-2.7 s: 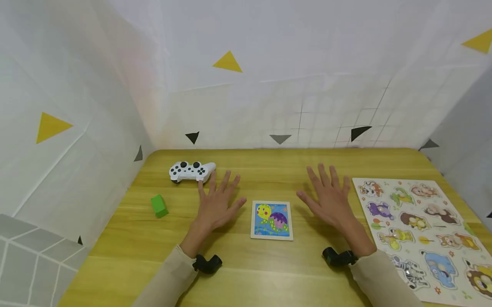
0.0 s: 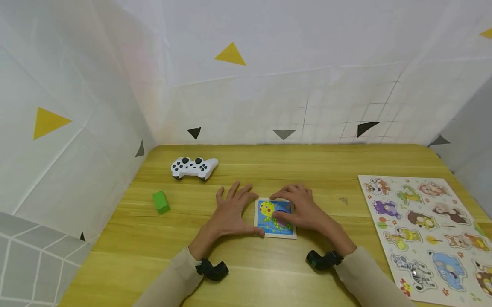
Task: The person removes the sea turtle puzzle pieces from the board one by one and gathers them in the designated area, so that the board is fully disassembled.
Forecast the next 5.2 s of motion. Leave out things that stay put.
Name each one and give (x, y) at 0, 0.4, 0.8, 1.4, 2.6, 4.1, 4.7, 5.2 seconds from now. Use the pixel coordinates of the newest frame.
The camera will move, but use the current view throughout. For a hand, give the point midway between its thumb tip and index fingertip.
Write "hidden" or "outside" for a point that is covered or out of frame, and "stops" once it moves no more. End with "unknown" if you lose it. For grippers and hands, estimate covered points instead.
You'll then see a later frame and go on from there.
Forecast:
yellow and blue turtle-face corner piece: (265, 206) (265, 206) (265, 206) (272, 200) (272, 199) (273, 199) (272, 197) (274, 194)
right hand: (276, 208) (271, 206) (273, 205) (280, 205) (277, 199) (280, 198) (277, 196) (279, 191)

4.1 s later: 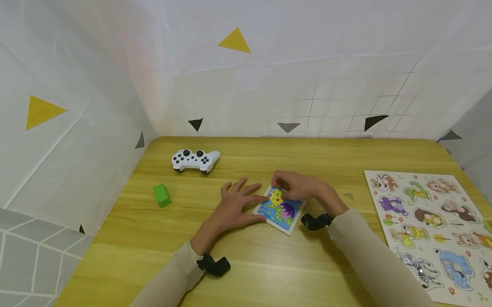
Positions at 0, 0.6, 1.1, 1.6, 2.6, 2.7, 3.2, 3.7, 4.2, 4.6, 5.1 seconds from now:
yellow and blue turtle-face corner piece: (276, 194) (276, 193) (277, 189) (284, 179) (283, 171) (282, 170) (278, 165) (275, 160) stops
blue and purple jigsaw corner piece: (296, 205) (296, 205) (296, 204) (290, 199) stops
right hand: (283, 193) (280, 191) (283, 187) (289, 175) (287, 171) (286, 169) (283, 164) (280, 158) (281, 155) (285, 162) (291, 177)

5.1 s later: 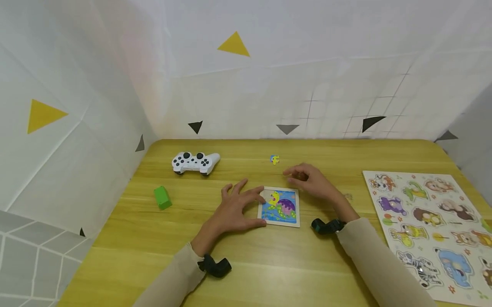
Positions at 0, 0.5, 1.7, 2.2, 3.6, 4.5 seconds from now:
right hand: (291, 178) (288, 194) (281, 194) (279, 196) (281, 196) (283, 193)

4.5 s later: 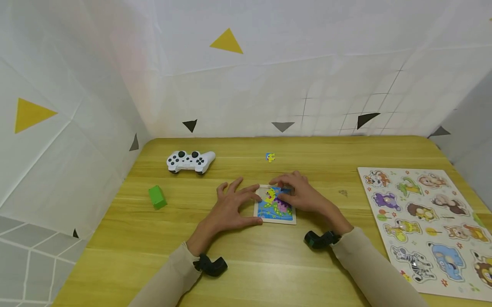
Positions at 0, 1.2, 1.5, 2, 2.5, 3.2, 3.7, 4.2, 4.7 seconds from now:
yellow and blue jigsaw edge piece: (274, 193) (274, 192) (274, 192) (273, 192) (273, 193) (274, 192) (275, 189) (277, 185) (282, 178)
right hand: (279, 191) (279, 191) (279, 191) (279, 190) (278, 190) (279, 194) (279, 191) (282, 187) (288, 179)

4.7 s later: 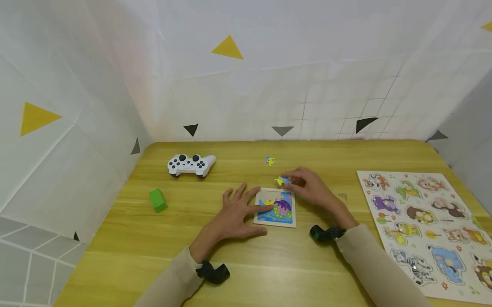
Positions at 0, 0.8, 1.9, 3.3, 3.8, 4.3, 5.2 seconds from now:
yellow and blue jigsaw edge piece: (282, 181) (288, 165) (286, 160) stops
right hand: (288, 182) (294, 165) (292, 158) (290, 198) (289, 202) (289, 203) (288, 196)

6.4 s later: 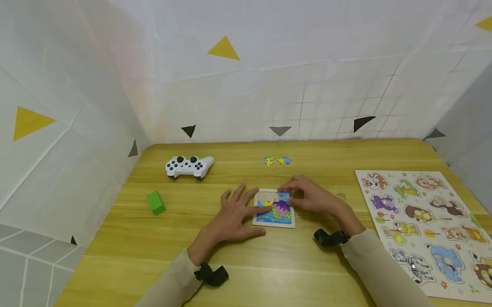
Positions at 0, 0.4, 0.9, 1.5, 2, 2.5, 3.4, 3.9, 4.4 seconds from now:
blue and purple jigsaw corner piece: (284, 196) (284, 196) (288, 192) (300, 182) (301, 172) (301, 165) (300, 160) stops
right hand: (288, 198) (288, 197) (292, 193) (304, 182) (307, 171) (306, 163) (305, 159) (306, 158) (309, 153)

